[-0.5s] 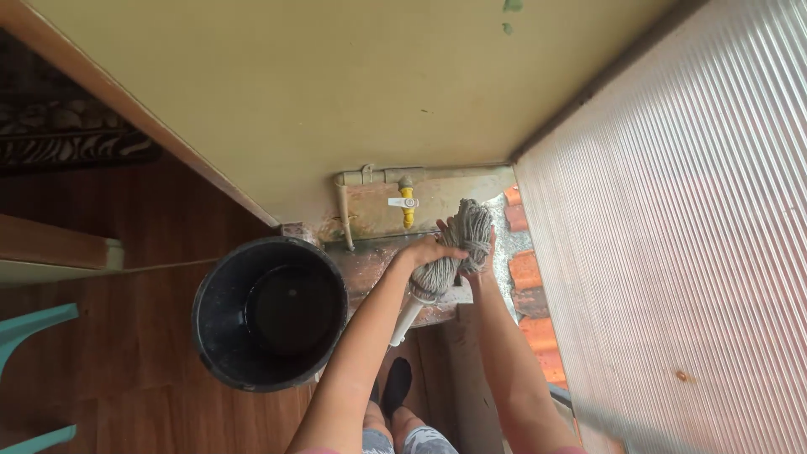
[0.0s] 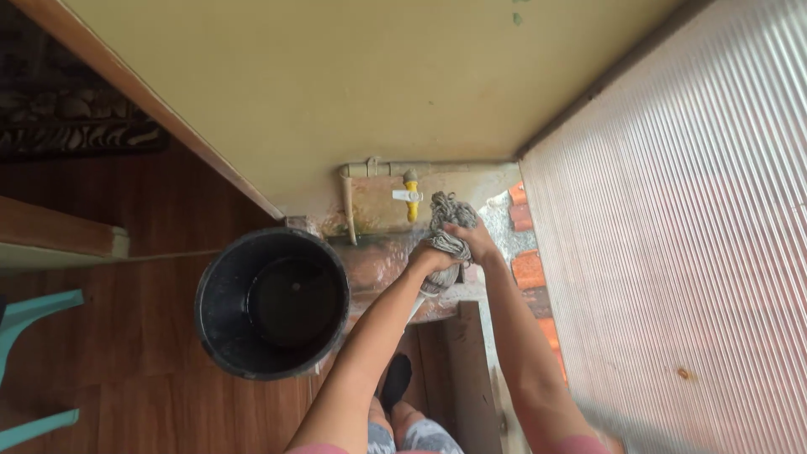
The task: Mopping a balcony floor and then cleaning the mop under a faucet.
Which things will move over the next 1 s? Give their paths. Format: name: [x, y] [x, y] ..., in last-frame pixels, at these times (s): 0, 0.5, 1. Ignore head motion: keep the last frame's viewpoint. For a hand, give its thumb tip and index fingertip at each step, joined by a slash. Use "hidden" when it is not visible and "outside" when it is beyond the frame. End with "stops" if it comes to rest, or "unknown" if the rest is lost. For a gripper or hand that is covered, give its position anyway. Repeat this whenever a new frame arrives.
left hand: [470, 260]/[449, 247] [463, 256]/[442, 240] [452, 245]/[438, 235]
right hand: [446, 226]/[446, 209] [434, 221]/[451, 210] [433, 210]/[453, 205]

